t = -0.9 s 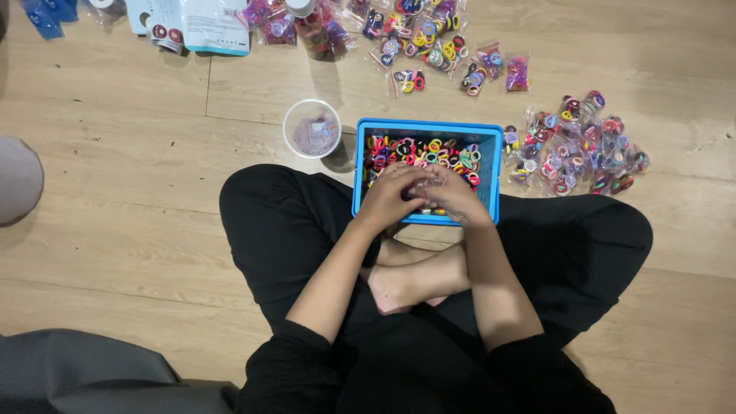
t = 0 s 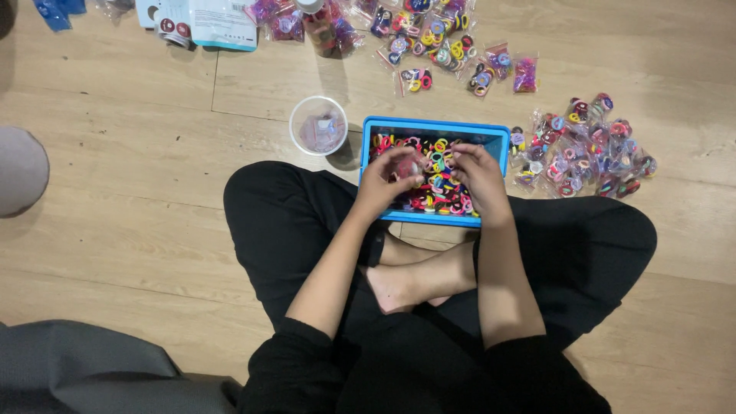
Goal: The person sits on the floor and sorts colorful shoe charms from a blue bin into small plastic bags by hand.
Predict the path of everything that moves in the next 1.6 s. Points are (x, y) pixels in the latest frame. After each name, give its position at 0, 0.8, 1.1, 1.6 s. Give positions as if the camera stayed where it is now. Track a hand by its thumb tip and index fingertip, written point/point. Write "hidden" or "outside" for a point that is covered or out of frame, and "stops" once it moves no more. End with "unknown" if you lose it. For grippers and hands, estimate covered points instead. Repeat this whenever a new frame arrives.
right hand: (456, 154)/(455, 147) (455, 146)/(456, 142) (451, 147)/(455, 145) (437, 166)/(435, 156)

